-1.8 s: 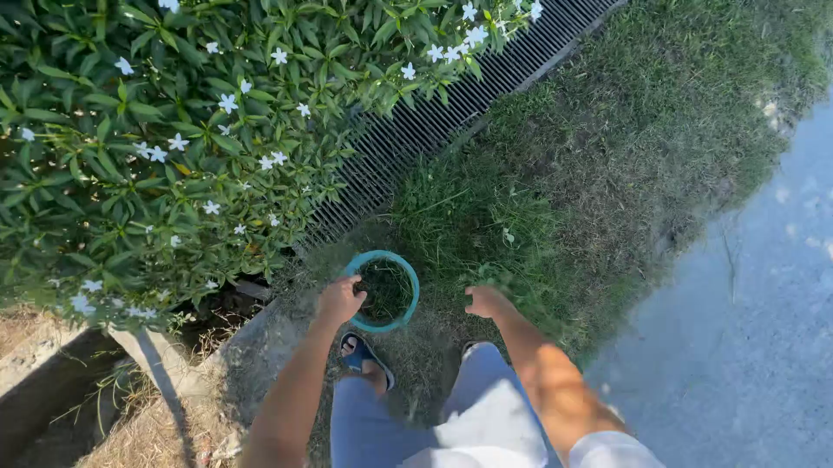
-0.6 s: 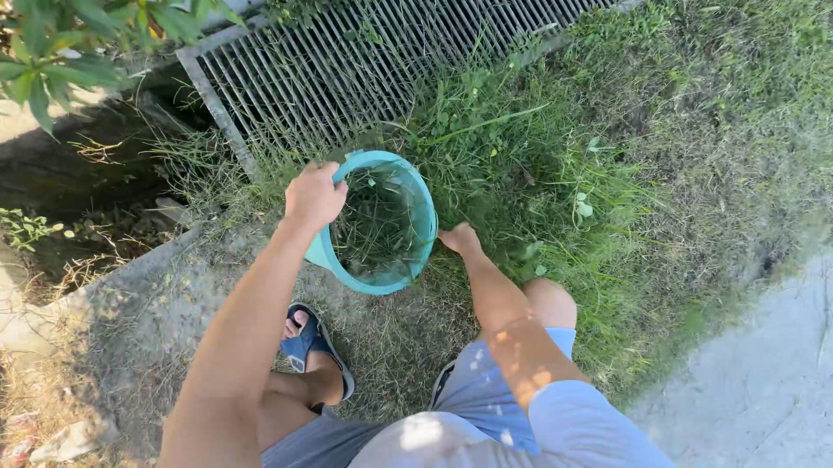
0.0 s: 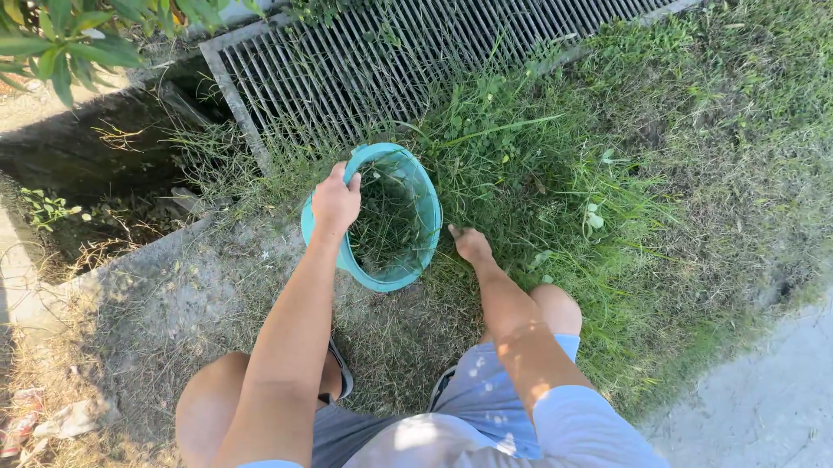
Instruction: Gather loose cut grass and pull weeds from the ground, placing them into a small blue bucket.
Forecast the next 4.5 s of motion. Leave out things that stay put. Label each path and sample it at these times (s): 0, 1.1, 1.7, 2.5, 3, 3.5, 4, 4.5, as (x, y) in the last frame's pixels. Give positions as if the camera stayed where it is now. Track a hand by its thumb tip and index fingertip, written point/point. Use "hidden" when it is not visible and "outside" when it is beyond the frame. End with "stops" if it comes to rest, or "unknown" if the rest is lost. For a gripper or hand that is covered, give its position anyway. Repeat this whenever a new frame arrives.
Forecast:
small blue bucket: (380, 217) (382, 210) (378, 198) (396, 197) (428, 192) (428, 206) (358, 185) (86, 176)
tuft of green grass: (454, 230) (460, 245) (446, 242) (538, 213) (496, 113) (418, 193) hidden hidden
left hand: (358, 176)/(346, 163) (360, 166)/(345, 155) (356, 153)/(340, 143) (350, 178)/(355, 145) (386, 186)/(380, 153) (381, 222)/(371, 178) (300, 194)/(302, 161) (72, 242)/(30, 214)
right hand: (453, 228)/(461, 236) (451, 244)/(459, 250) (432, 252)/(431, 251) (571, 199)/(556, 204) (503, 138)/(496, 142) (412, 230)/(410, 220) (392, 158)/(390, 148) (319, 215)/(321, 215)

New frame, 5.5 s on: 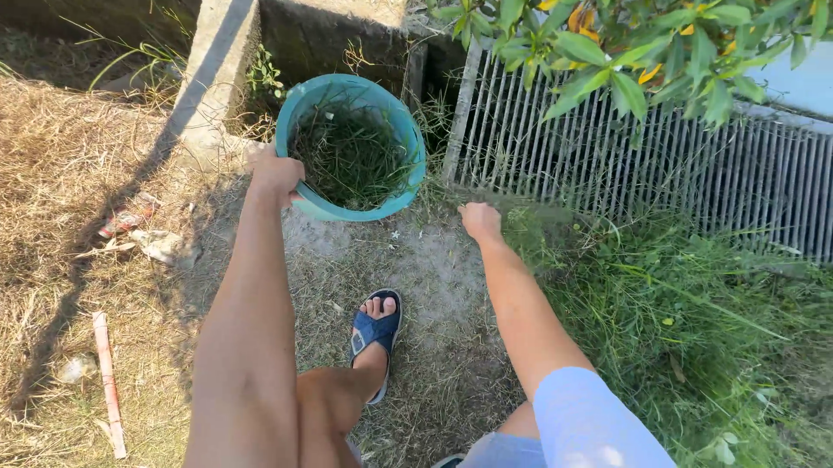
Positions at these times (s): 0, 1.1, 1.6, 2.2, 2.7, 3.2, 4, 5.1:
small blue bucket: (350, 147) (423, 243) (384, 219) (393, 228) (411, 221) (406, 209) (400, 224) (324, 167)
handful of long weeds: (488, 208) (505, 235) (495, 225) (529, 227) (531, 251) (620, 284) (408, 219) hidden
left hand: (300, 173)/(295, 151) (392, 206)/(418, 178) (318, 209)/(338, 188) (332, 207)/(351, 181) (352, 191)/(376, 169) (344, 189)/(362, 165) (355, 212)/(358, 201) (283, 190)/(274, 184)
right hand: (458, 211)/(471, 217) (474, 228)/(469, 232) (472, 230)/(473, 240) (504, 240)/(500, 244) (566, 281)/(560, 283) (595, 292)/(598, 294) (406, 244)/(408, 243) (479, 144)/(475, 144)

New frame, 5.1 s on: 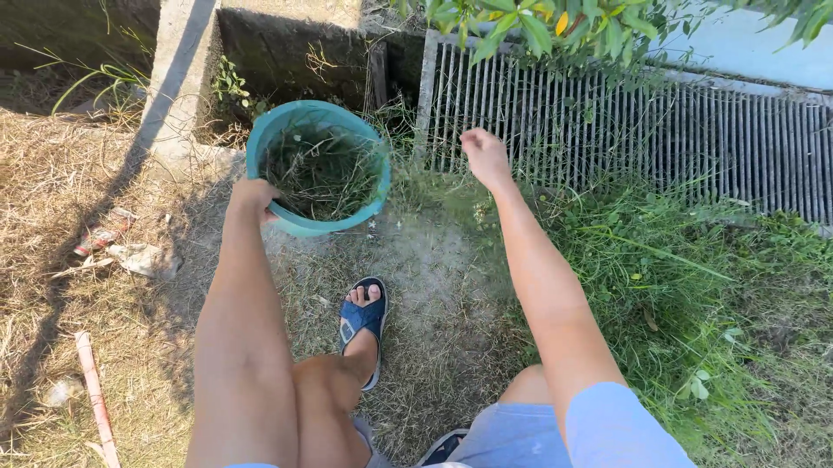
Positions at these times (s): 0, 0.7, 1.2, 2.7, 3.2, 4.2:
small blue bucket: (319, 168) (311, 157) (325, 149) (316, 143) (357, 135) (332, 128)
bunch of wiry grass stems: hidden (426, 177) (434, 215) (414, 219) (530, 218) (451, 185)
left hand: (281, 191)/(272, 186) (268, 184)/(262, 173) (289, 177)/(274, 163) (270, 174)/(264, 152) (305, 162)/(298, 134) (286, 154)/(279, 130)
right hand: (464, 138)/(461, 138) (428, 178)/(432, 188) (421, 230)/(428, 240) (388, 243)/(401, 250) (565, 222)/(559, 229) (452, 196)/(454, 193)

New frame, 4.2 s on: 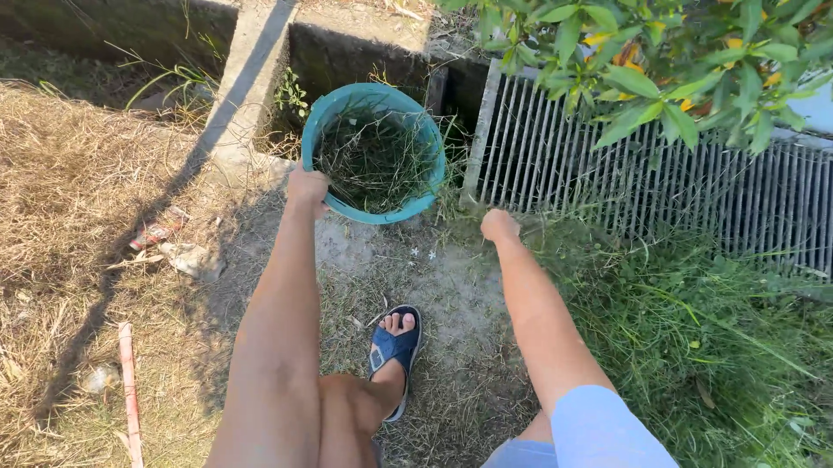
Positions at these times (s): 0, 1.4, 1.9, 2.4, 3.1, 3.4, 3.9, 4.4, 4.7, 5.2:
small blue bucket: (372, 153) (438, 154) (453, 163) (476, 170) (481, 179) (487, 180) (517, 214) (555, 252) (598, 282) (564, 266)
bunch of wiry grass stems: (487, 213) (556, 231) (526, 248) (536, 281) (545, 302) (570, 322) (567, 343) (659, 418) (683, 452) (726, 438)
left hand: (324, 177)/(319, 153) (384, 174)/(384, 146) (397, 175)/(397, 144) (424, 182)/(423, 150) (421, 186)/(420, 152) (429, 187)/(429, 157) (454, 211)/(463, 175) (518, 228)/(527, 197) (538, 260)/(549, 224) (502, 261)/(509, 231)
right hand: (487, 225)/(489, 221) (557, 230)/(551, 225) (517, 260)/(521, 264) (532, 296)/(529, 301) (545, 322)/(541, 327) (577, 346)/(579, 353) (573, 365)/(578, 380) (701, 449)/(701, 465) outside (705, 434)/(751, 444)

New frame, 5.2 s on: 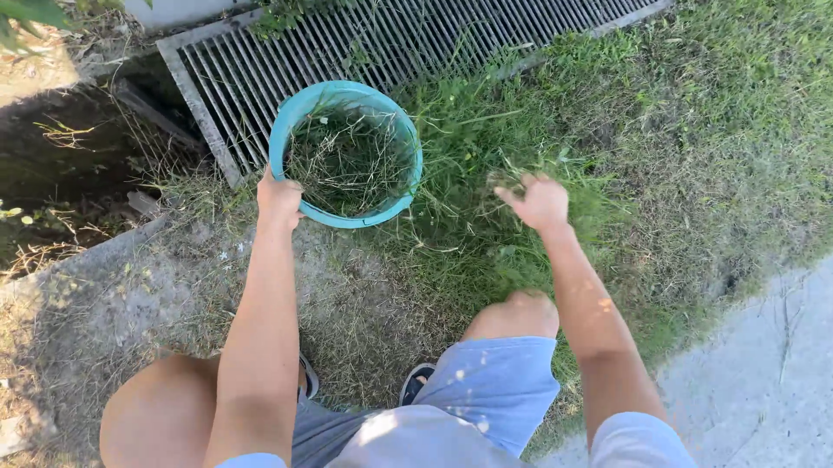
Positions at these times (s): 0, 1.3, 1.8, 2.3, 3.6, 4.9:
small blue bucket: (345, 155) (276, 158) (214, 154) (271, 165) (178, 147) (288, 121)
bunch of wiry grass stems: (510, 189) (445, 190) (350, 175) (370, 189) (310, 182) (427, 192)
left hand: (296, 185)/(283, 158) (248, 218)/(236, 206) (211, 225)/(185, 211) (240, 225)/(214, 205) (171, 222)/(144, 206) (267, 179)/(244, 162)
right hand: (497, 195)/(525, 181) (444, 197)/(459, 201) (344, 206)/(352, 167) (356, 198)/(364, 202) (275, 200)/(278, 194) (452, 192)/(452, 187)

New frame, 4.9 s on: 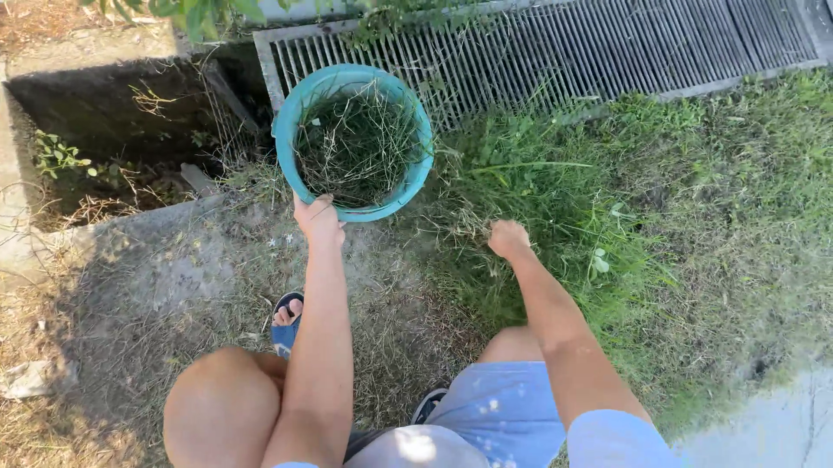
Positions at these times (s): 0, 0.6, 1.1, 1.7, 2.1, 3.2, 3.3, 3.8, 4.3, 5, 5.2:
small blue bucket: (353, 143) (418, 174) (422, 179) (334, 152) (330, 162) (389, 179) (374, 182) (369, 187) (369, 187) (389, 201) (396, 200)
bunch of wiry grass stems: (469, 230) (472, 254) (493, 246) (479, 157) (461, 232) (375, 156) (364, 183) (361, 186) (376, 192) (380, 199) (393, 188)
left hand: (327, 196)/(310, 177) (385, 204)/(372, 178) (393, 204)/(383, 173) (324, 209)/(306, 192) (316, 215)/(287, 195) (353, 215)/(338, 191) (340, 217)/(324, 195) (348, 209)/(286, 193) (361, 215)/(297, 184) (362, 237)/(319, 211) (370, 235)/(327, 208)
right hand: (494, 234)/(494, 230) (482, 266)/(490, 270) (497, 260)/(506, 267) (479, 155)/(470, 159) (454, 252)/(460, 247) (383, 184)/(376, 166) (368, 207)/(361, 204) (363, 208)/(356, 206) (381, 217)/(373, 206) (377, 221)/(373, 215) (400, 195)/(394, 193)

